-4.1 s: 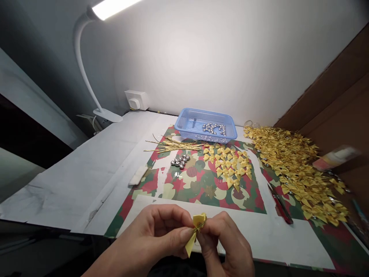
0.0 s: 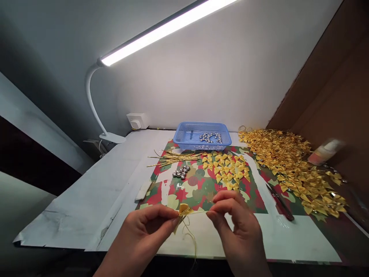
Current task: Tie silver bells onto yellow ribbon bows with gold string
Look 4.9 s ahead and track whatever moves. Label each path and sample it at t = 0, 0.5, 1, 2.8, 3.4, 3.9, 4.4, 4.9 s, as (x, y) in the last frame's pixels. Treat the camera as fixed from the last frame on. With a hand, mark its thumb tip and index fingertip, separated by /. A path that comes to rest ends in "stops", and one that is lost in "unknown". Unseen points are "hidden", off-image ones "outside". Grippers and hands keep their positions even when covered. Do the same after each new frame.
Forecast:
yellow ribbon bow with bell and gold loop: (183, 212) (161, 198) (185, 225) (188, 208) (189, 217) (191, 224) (192, 224) (192, 220)
needle with thin yellow thread: (196, 213) (232, 262) (232, 238) (219, 229) (196, 253) stops
left hand: (185, 218)/(185, 220) (158, 205)/(162, 203) (184, 223)/(183, 218) (194, 212)/(191, 228) (193, 218)/(193, 233) (193, 212)/(189, 228) (191, 210)/(187, 229) (192, 217)/(194, 233)

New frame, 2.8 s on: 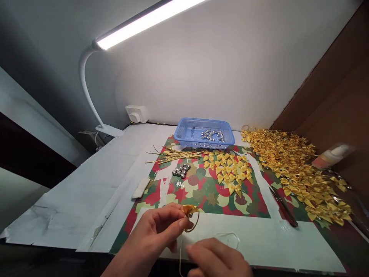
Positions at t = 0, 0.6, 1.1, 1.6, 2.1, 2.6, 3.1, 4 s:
yellow ribbon bow with bell and gold loop: (189, 212) (189, 221) (192, 228) (192, 228) (192, 223) (192, 212) (184, 205) (188, 224)
needle with thin yellow thread: (222, 236) (197, 262) (196, 263) (196, 262) (195, 261) (203, 216) (213, 203) (248, 214)
left hand: (195, 216)/(192, 234) (195, 224)/(193, 240) (194, 216)/(189, 234) (192, 214)/(186, 234) (192, 220)/(194, 237) (191, 214)/(188, 230) (179, 206)/(176, 218) (184, 205)/(175, 221)

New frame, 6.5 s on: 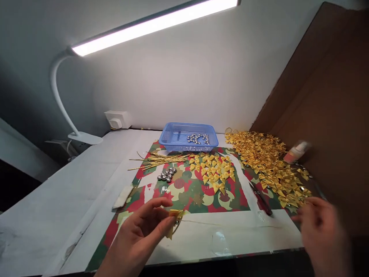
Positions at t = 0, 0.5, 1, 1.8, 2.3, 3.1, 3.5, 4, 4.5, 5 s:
yellow ribbon bow with bell and gold loop: (175, 218) (183, 232) (176, 239) (178, 240) (178, 237) (191, 230) (183, 218) (186, 241) (190, 251) (183, 240)
red-handled thread snips: (261, 199) (254, 197) (197, 235) (194, 241) (227, 216) (249, 198) stops
needle with thin yellow thread: (236, 225) (229, 231) (192, 242) (221, 223) (237, 212) stops
left hand: (176, 213)/(175, 208) (185, 230)/(185, 219) (179, 233)/(184, 229) (183, 238)/(187, 234) (179, 233)/(183, 223) (196, 232)/(193, 230) (177, 224)/(179, 221) (181, 239)/(181, 208) (190, 249)/(185, 256) (186, 232)/(178, 247)

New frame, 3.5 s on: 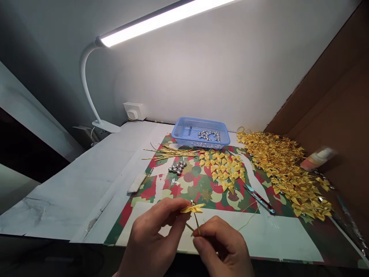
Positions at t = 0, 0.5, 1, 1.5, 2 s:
yellow ribbon bow with bell and gold loop: (193, 209) (195, 231) (198, 241) (193, 230) (193, 231)
left hand: (187, 214)/(189, 211) (190, 228)/(192, 199) (198, 239)/(193, 245) (195, 222)/(186, 236) (195, 226)/(193, 231)
right hand: (195, 236)/(192, 242) (205, 225)/(198, 228) (211, 216)/(206, 224) (206, 224)/(205, 211) (200, 227)/(199, 235)

